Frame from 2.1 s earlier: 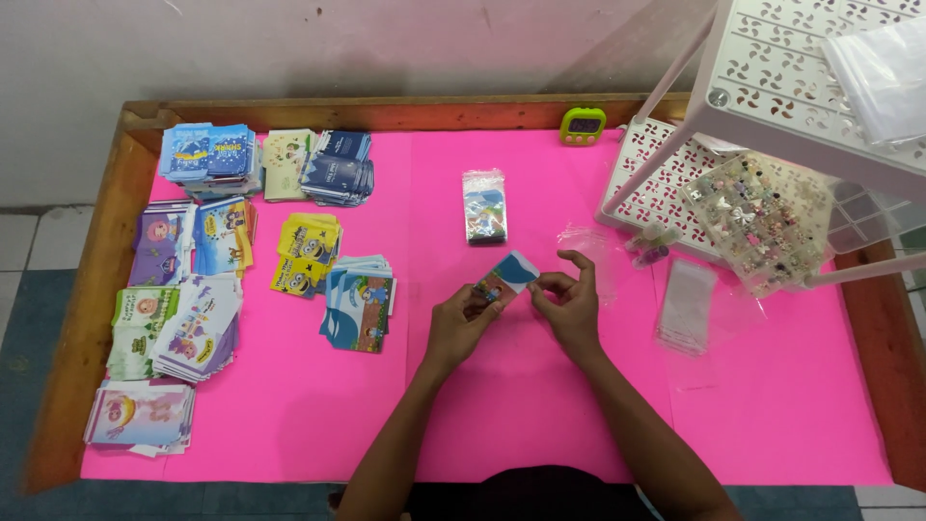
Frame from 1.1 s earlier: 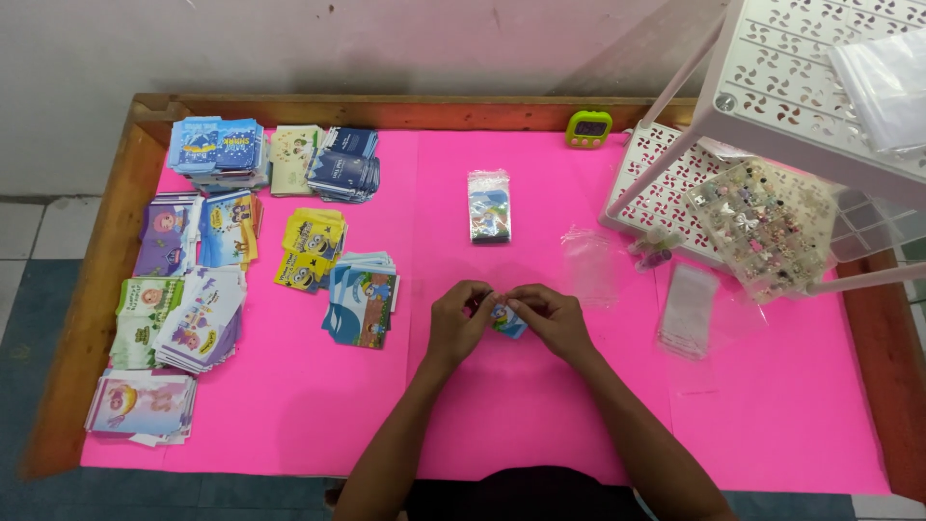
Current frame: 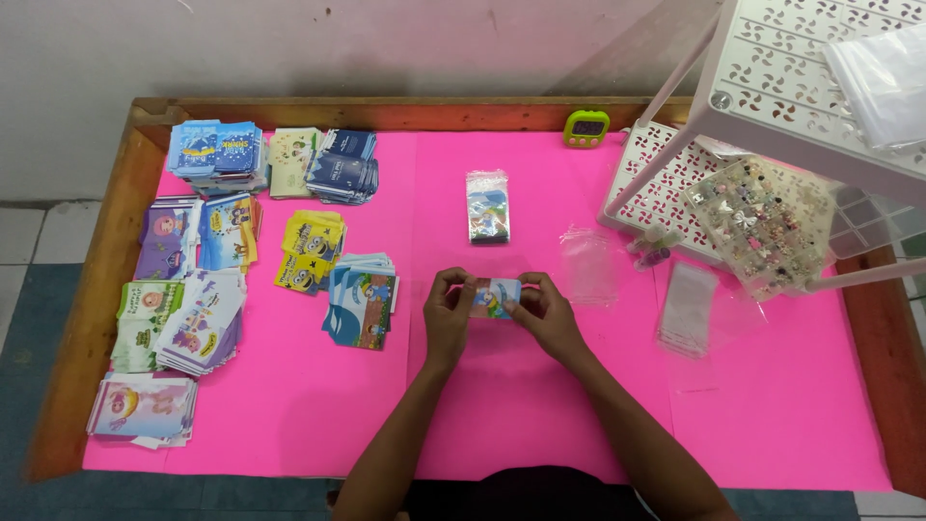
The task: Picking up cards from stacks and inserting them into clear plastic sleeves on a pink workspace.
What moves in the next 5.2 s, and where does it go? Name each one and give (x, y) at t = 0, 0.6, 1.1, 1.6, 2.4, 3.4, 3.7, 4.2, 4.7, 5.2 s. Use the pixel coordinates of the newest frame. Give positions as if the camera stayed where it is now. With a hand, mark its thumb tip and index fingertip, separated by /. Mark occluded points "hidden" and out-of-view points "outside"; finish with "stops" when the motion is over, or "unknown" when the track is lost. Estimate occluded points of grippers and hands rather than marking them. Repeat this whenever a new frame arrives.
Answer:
folded blue cartoon card envelope: (495, 298) (525, 288) (515, 281) (518, 310) (501, 324) (515, 310) (515, 331) (489, 317) (508, 316) (508, 317)
left hand: (474, 280)/(471, 278) (503, 294)/(501, 293) (493, 291)/(493, 287) (500, 303)/(497, 303) (496, 296)/(496, 297) (494, 292)/(493, 290) (509, 298)/(502, 298) (472, 282)/(472, 287) (491, 294)/(490, 286) (492, 292)/(491, 287)
right hand: (506, 308)/(513, 284) (510, 310)/(529, 268) (521, 300)/(545, 271) (535, 287)/(529, 271) (520, 301)/(512, 304) (520, 295)/(514, 295) (513, 306)/(508, 307) (514, 316)/(519, 325) (566, 267)/(584, 258) (562, 263)/(568, 260)

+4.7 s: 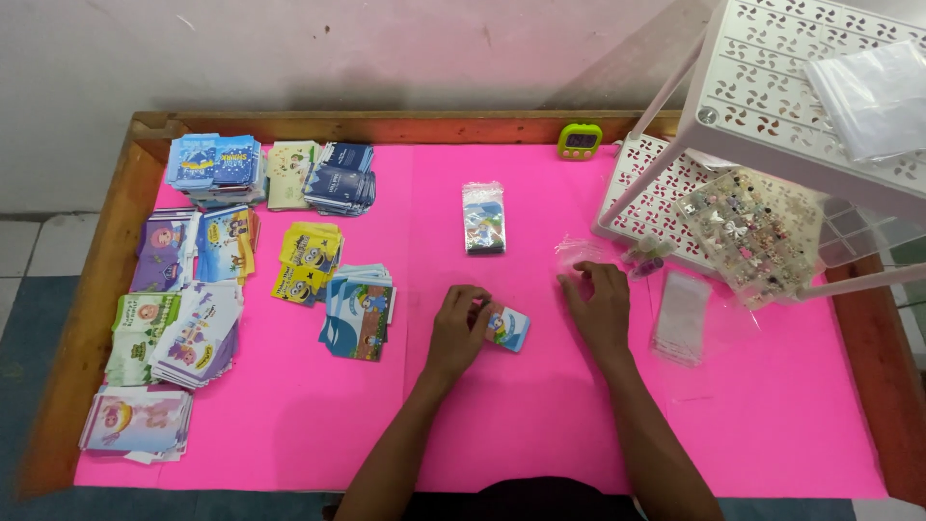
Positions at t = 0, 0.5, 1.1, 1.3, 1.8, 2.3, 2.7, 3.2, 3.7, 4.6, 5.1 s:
folded blue cartoon card envelope: (505, 327) (504, 329) (498, 325) (501, 323) (511, 314) (543, 287) (534, 296) (521, 313) (517, 325) (495, 322) (488, 329)
clear plastic sleeve: (582, 269) (583, 267) (452, 291) (449, 293) (462, 317) (483, 331) (483, 335) (484, 339) (490, 340) (485, 335) (486, 333)
left hand: (488, 305)/(487, 297) (489, 303)/(488, 298) (435, 281)/(441, 273) (427, 278)/(430, 273) (449, 288)/(453, 278) (487, 318)/(479, 289) (494, 326)/(489, 297) (492, 337)/(492, 309) (499, 340)/(499, 310) (497, 326)/(491, 299) (498, 327)/(491, 296)
right hand: (562, 279)/(579, 269) (557, 275)/(563, 271) (505, 314)/(512, 292) (494, 339)/(505, 303) (508, 324)/(517, 285) (547, 288)/(558, 278) (536, 298)/(550, 283) (525, 300)/(524, 289) (522, 309)/(520, 300) (516, 310)/(518, 298) (506, 317)/(506, 307)

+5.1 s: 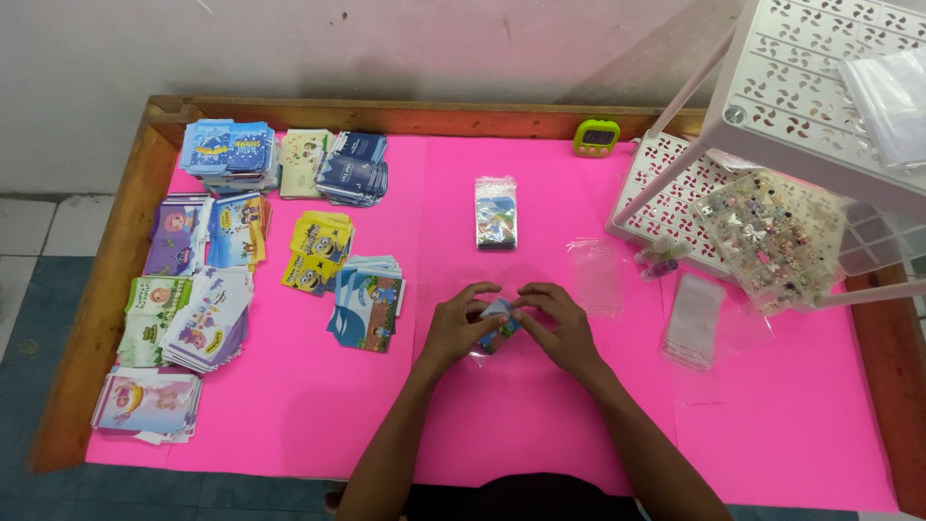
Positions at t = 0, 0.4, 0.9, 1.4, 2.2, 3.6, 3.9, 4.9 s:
folded blue cartoon card envelope: (496, 324) (493, 327) (511, 305) (510, 304) (508, 305) (509, 289) (521, 277) (492, 219)
clear plastic sleeve: (493, 329) (493, 327) (513, 304) (511, 301) (509, 302) (509, 285) (521, 272) (492, 212)
left hand: (506, 322)/(500, 291) (505, 312)/(491, 278) (502, 302)/(499, 303) (501, 301)/(497, 298) (497, 299)/(497, 290) (494, 302)/(490, 293) (494, 294)/(480, 277) (494, 295)/(492, 298)
right hand: (515, 313)/(515, 303) (511, 322)/(512, 305) (532, 300)/(537, 285) (528, 299)/(533, 285) (532, 297)/(534, 285) (533, 301)/(542, 273) (532, 294)/(542, 274) (497, 227)/(507, 222)

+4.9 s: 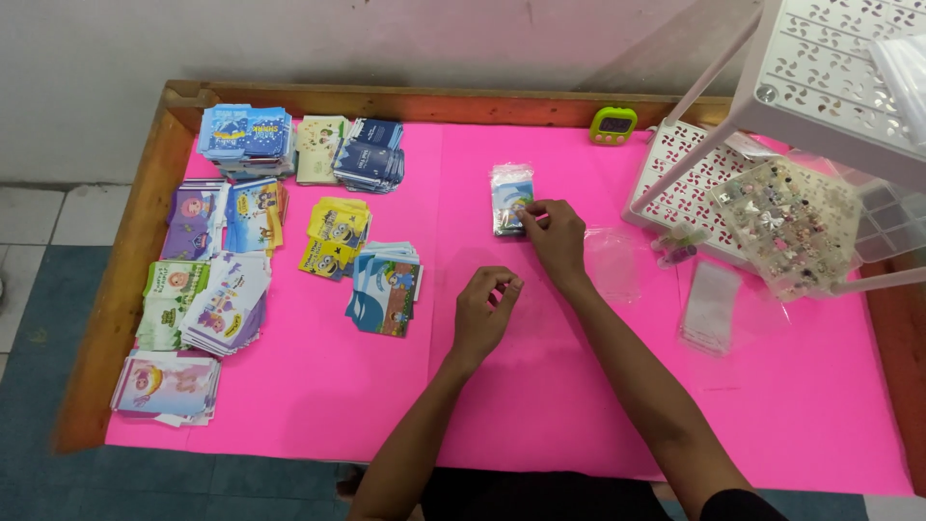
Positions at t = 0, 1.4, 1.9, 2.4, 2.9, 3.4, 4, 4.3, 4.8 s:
unfolded cartoon card with white back: (383, 297) (383, 297) (381, 294) (426, 289) (511, 290) (511, 290) (517, 288) (523, 287) (526, 285)
purple glue stick: (676, 255) (676, 255) (676, 255) (676, 255) (676, 255) (678, 253) (562, 308) (554, 322) (567, 318)
right hand: (519, 215)/(529, 210) (449, 299)/(453, 280) (407, 288)/(420, 262) (457, 281)/(456, 266) (583, 297)/(566, 288) (664, 256)/(688, 259) (554, 308)/(560, 293) (549, 322)/(551, 309) (558, 321)/(560, 310)

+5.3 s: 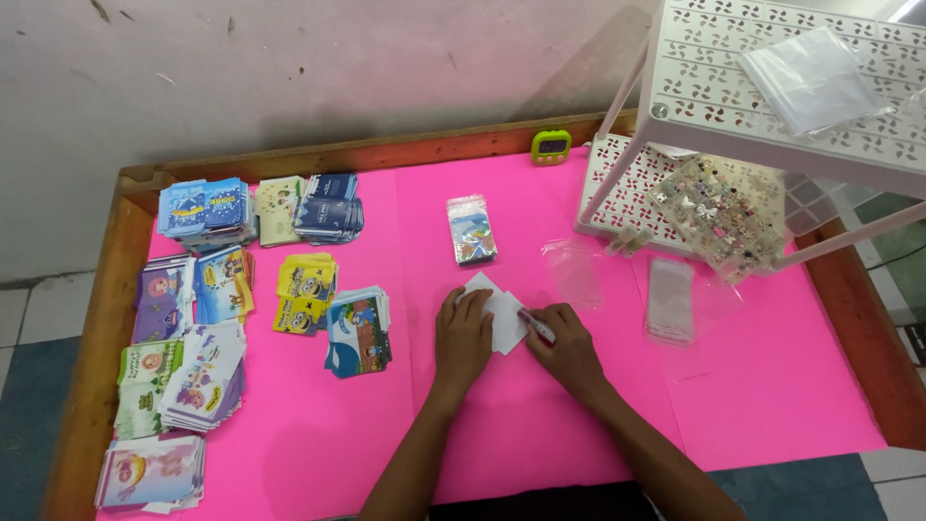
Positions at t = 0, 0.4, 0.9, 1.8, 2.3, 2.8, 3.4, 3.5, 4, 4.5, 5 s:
purple glue stick: (537, 324) (529, 313) (538, 327) (533, 319) (529, 311) (533, 345) (532, 348) (538, 329) (532, 317) (539, 327) (543, 338)
right hand: (528, 331)/(530, 317) (520, 317)/(521, 302) (529, 333)/(531, 319) (524, 324)/(529, 312) (520, 317)/(524, 304) (523, 350)/(526, 337) (522, 351)/(527, 339) (528, 337)/(532, 324) (520, 322)/(525, 309) (528, 334)/(533, 322) (531, 346)/(537, 335)

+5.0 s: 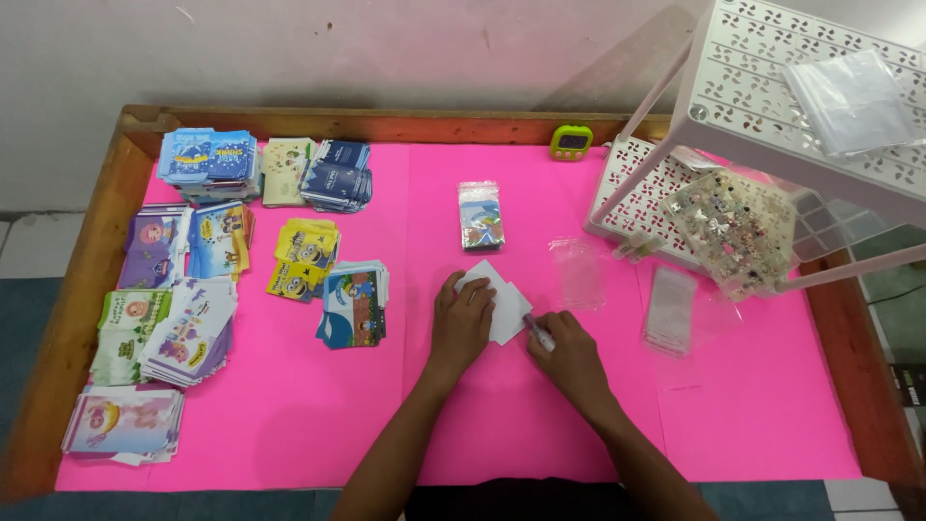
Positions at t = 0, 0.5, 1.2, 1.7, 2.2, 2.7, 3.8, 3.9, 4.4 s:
purple glue stick: (540, 333) (523, 308) (528, 308) (534, 333) (527, 314) (522, 301) (541, 332) (537, 336) (529, 307)
right hand: (528, 339)/(535, 329) (512, 315)/(521, 303) (514, 312)/(526, 303) (520, 342)/(530, 329) (515, 319)/(526, 309) (512, 305)/(521, 297) (529, 342)/(534, 327) (525, 345)/(528, 331) (522, 314)/(527, 299)

